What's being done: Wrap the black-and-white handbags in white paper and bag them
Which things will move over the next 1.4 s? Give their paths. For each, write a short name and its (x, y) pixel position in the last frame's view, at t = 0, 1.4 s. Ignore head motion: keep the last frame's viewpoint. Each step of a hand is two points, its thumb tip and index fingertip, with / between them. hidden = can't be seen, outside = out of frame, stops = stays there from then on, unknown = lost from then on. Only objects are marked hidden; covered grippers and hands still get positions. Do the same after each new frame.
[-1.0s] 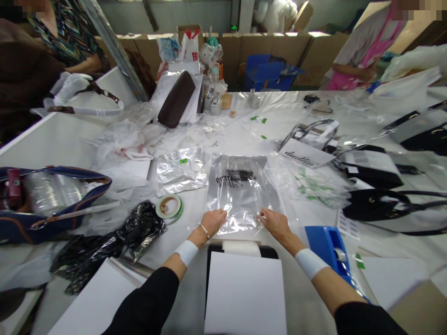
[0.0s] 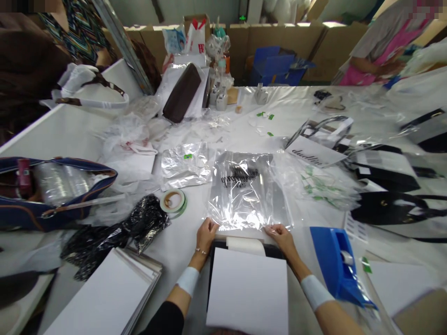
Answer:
clear printed plastic bag: (243, 197) (248, 217)
black-and-white handbag: (247, 248) (245, 261)
white paper sheet: (249, 290) (249, 301)
left hand: (216, 224)/(211, 229) (204, 248)/(205, 255)
right hand: (266, 228)/(273, 232) (282, 254)/(283, 258)

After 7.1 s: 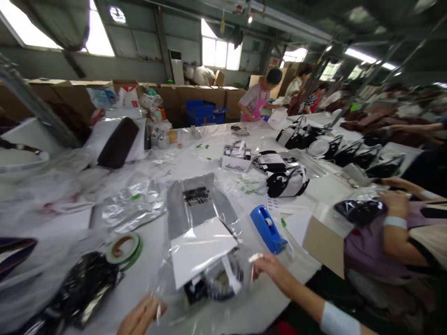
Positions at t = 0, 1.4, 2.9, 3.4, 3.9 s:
clear printed plastic bag: (206, 261) (198, 253) (248, 187) (248, 185) (251, 191)
black-and-white handbag: (210, 274) (205, 252) (246, 187) (247, 183) (250, 190)
white paper sheet: (203, 249) (214, 262) (252, 200) (249, 198) (253, 201)
right hand: (254, 260)/(256, 276) (206, 266)/(199, 244) (252, 172)/(254, 175) (247, 171)/(247, 170) (245, 222)/(238, 216)

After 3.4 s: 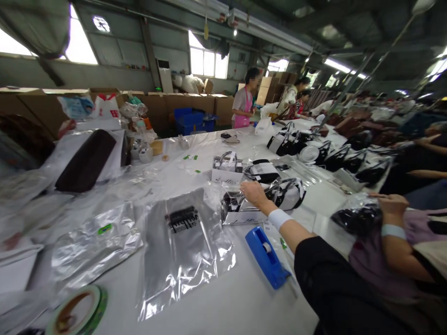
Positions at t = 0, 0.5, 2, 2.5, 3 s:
clear printed plastic bag: (243, 205) (245, 214) stops
black-and-white handbag: (241, 202) (242, 212) stops
white paper sheet: (244, 218) (249, 227) stops
black-and-white handbag: (286, 194) (286, 194) (312, 175) (252, 206) outside
right hand: (240, 189)/(241, 187) (241, 264)/(233, 258) (331, 143)/(332, 142) (312, 142)/(298, 136) outside/(215, 326)

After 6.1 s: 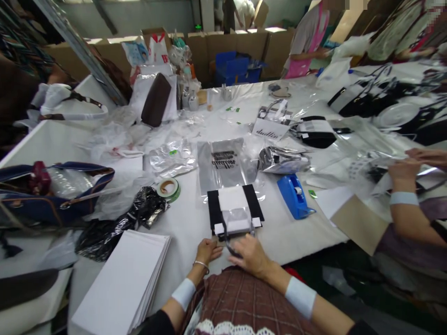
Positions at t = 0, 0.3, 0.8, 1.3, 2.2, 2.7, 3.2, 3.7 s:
black-and-white handbag: (235, 209) (232, 214) (234, 226) (236, 225) (223, 233) (223, 239) (232, 250) (232, 250)
white paper sheet: (122, 281) (122, 281) (122, 281) (122, 281) (124, 287) (122, 282) (196, 229) (237, 229)
left hand: (221, 239)/(214, 244) (202, 230)/(201, 232) (218, 226)/(216, 218) (220, 234)/(217, 226) (161, 267)/(157, 256) (151, 284)/(145, 280) (212, 245)/(215, 245) (258, 255)/(254, 252)
right hand: (230, 255)/(235, 249) (241, 234)/(241, 235) (253, 225)/(253, 220) (256, 228)/(255, 227) (226, 223)/(224, 207) (225, 222)/(224, 207) (243, 199)/(235, 197) (258, 204)/(257, 204)

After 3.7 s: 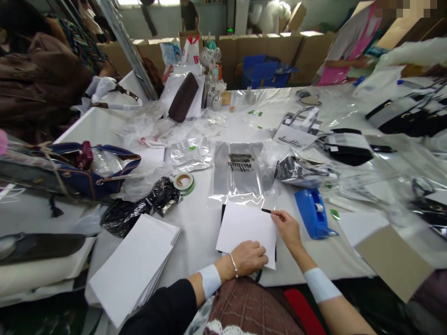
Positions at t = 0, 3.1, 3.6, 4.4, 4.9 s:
black-and-white handbag: (250, 261) hidden hidden (238, 208) (245, 205)

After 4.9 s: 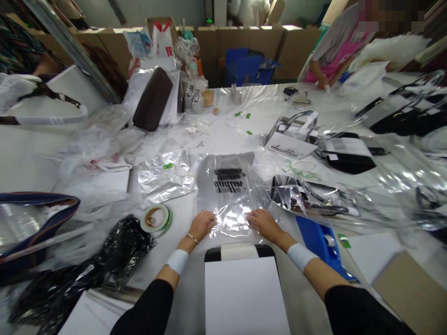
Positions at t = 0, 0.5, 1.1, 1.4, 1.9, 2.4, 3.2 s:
clear printed plastic bag: (232, 195) (226, 199) (231, 214) (228, 211) (230, 204) (234, 204) (235, 204)
left hand: (216, 223)/(214, 224) (204, 206)/(202, 215) (222, 227)/(223, 230) (227, 225)/(226, 232) (229, 220)/(230, 226) (213, 228)/(213, 226) (205, 242)/(206, 238)
right hand: (251, 226)/(247, 221) (236, 220)/(232, 219) (232, 230)/(237, 232) (238, 226)/(236, 226) (243, 222)/(240, 221) (263, 222)/(261, 222) (272, 226)/(270, 226)

